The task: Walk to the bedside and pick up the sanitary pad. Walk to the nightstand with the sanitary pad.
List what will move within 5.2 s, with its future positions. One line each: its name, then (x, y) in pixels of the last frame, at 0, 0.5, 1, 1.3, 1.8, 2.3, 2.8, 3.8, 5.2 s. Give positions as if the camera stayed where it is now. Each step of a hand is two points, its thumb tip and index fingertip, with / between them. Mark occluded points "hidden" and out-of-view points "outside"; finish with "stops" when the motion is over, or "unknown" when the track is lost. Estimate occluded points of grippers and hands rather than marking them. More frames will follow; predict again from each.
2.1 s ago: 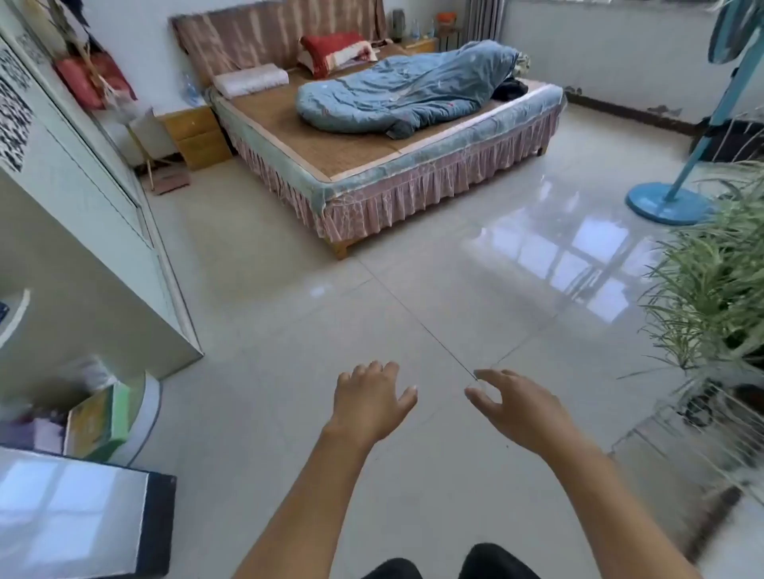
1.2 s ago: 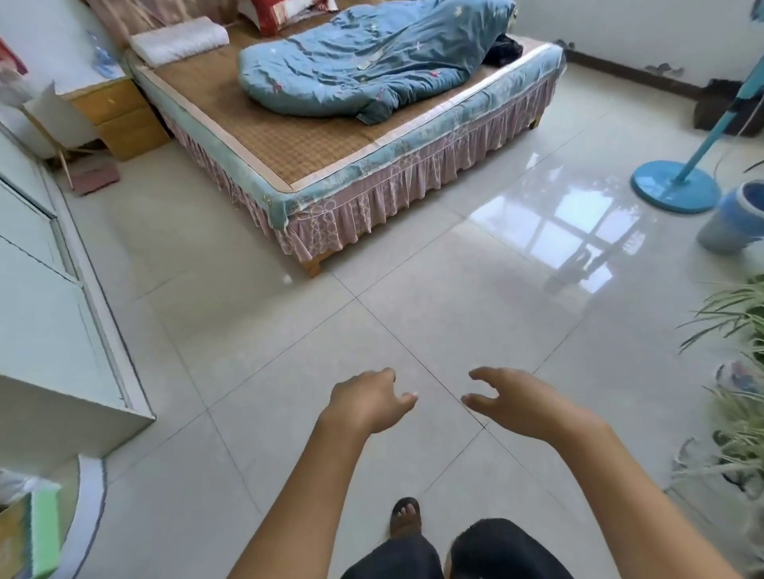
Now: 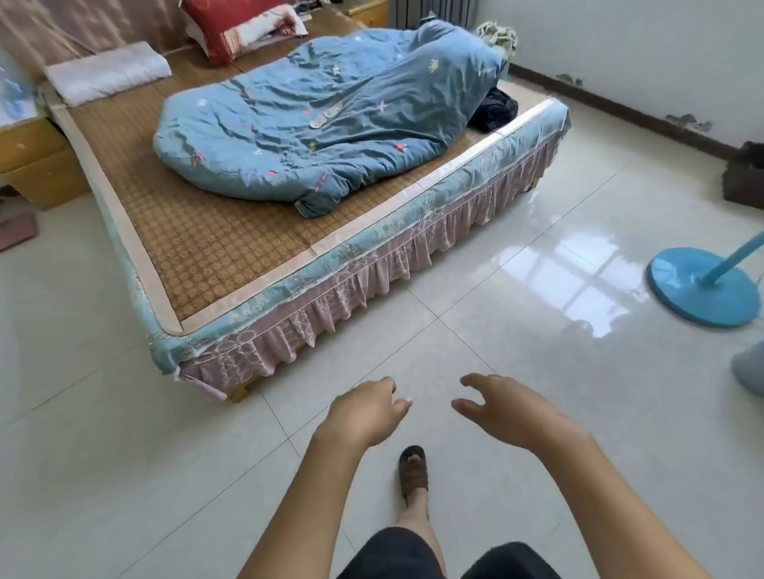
floral sanitary pad: (326, 116) (326, 116) (326, 116) (326, 116) (326, 116) (326, 116) (328, 118) (321, 78) (260, 189)
left hand: (406, 384)/(390, 381) (412, 242)/(399, 251) (422, 147)/(412, 161) (397, 124)/(389, 137) (356, 98)/(350, 110) (354, 143)/(344, 144) (353, 160)/(342, 155) (324, 107)/(322, 113) (242, 191)/(246, 198)
right hand: (451, 387)/(458, 365) (451, 232)/(454, 228) (444, 132)/(445, 137) (419, 109)/(417, 112) (380, 83)/(380, 88) (342, 101)/(336, 103) (330, 128)/(321, 122) (329, 76)/(336, 76) (272, 158)/(260, 168)

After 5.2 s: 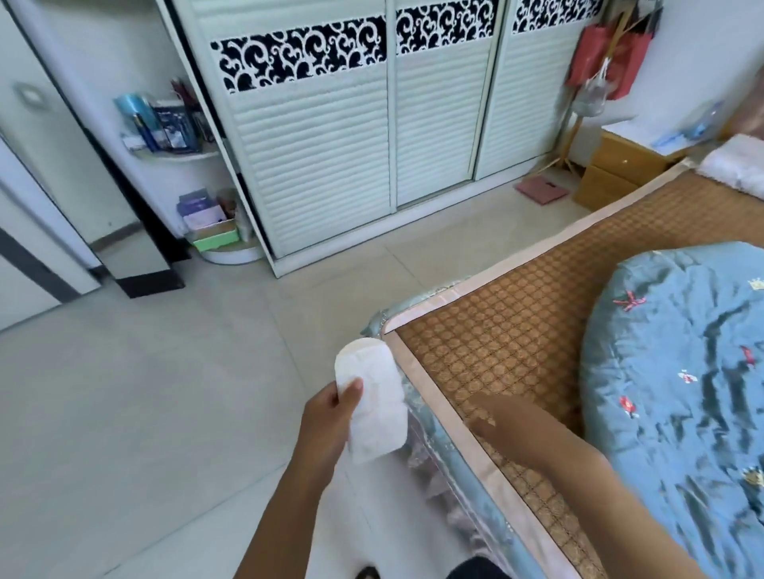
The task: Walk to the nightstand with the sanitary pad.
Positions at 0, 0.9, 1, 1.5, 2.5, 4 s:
floral sanitary pad: (372, 399) (279, 194) (285, 182) (319, 139) (458, 98) (631, 60)
left hand: (351, 377)/(360, 382) (276, 188)/(281, 193) (284, 172)/(289, 178) (321, 131)/(323, 143) (461, 92)/(461, 100) (634, 55)/(635, 60)
right hand: (458, 410)/(459, 391) (338, 213)/(346, 212) (341, 197)/(350, 198) (354, 159)/(366, 163) (486, 109)/(494, 115) (658, 65)/(659, 71)

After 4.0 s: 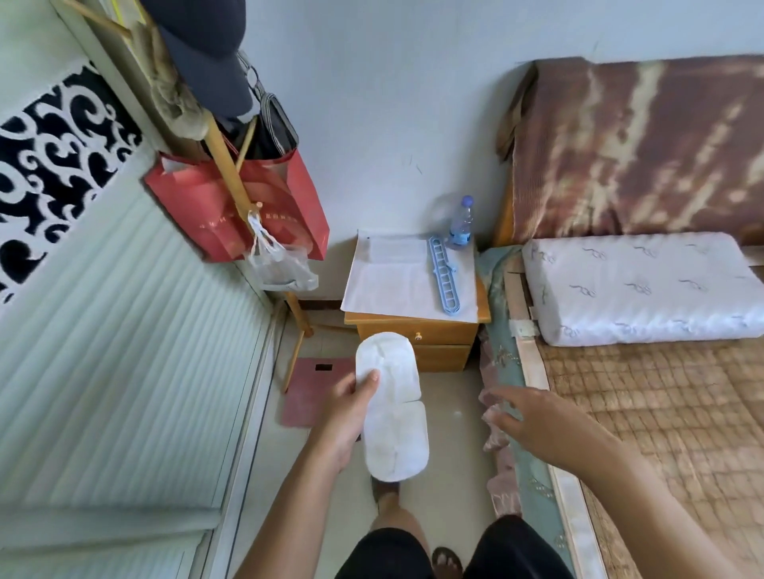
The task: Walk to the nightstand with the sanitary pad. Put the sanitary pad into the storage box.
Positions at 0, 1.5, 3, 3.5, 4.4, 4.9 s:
floral sanitary pad: (393, 406) (414, 232) (397, 283) stops
left hand: (376, 364)/(385, 366) (399, 238)/(409, 221) (382, 264)/(375, 266) (385, 234)/(376, 247) (381, 236)/(374, 243) (375, 258)/(373, 261)
right hand: (484, 399)/(483, 386) (428, 220)/(416, 229) (398, 263)/(390, 239) (393, 243)/(391, 238) (402, 226)/(403, 227) (400, 221)/(400, 219)

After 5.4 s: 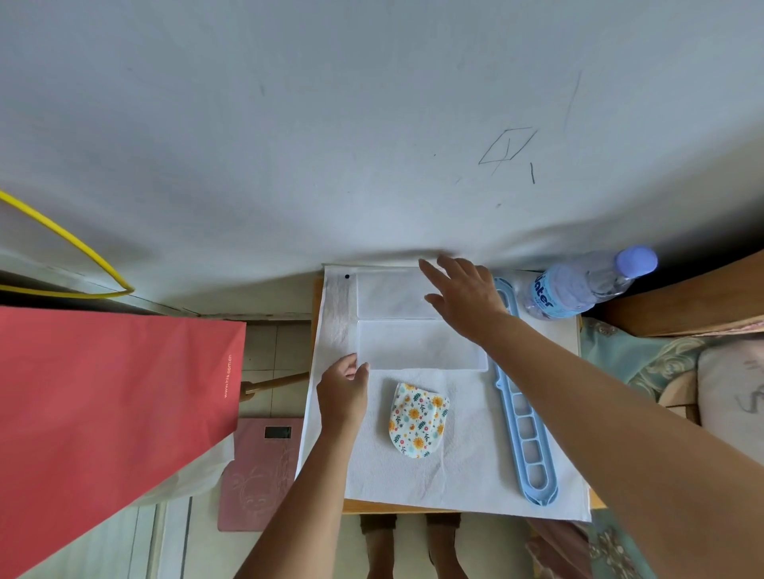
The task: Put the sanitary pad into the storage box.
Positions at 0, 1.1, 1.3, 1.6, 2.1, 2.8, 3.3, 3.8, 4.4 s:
floral sanitary pad: (418, 419) (424, 421) (426, 424) (423, 382) (420, 346) stops
clear plastic storage box: (421, 331) (422, 330) (422, 330) (422, 330) (422, 330) (422, 330) (420, 334) (421, 348) (422, 350)
left hand: (363, 361)/(355, 353) (418, 419)/(397, 407) (419, 425)/(410, 415) (408, 361)/(396, 343) (400, 337)/(391, 331) (399, 334)/(383, 327) (367, 288)/(348, 274) (392, 403)/(389, 362) (395, 456)/(401, 392)
right hand: (432, 293)/(425, 258) (442, 422)/(437, 388) (437, 421)/(436, 391) (439, 377)/(446, 372) (439, 351)/(448, 345) (449, 345)/(448, 343) (484, 298)/(494, 291) (467, 389)/(469, 352) (445, 430)/(446, 373)

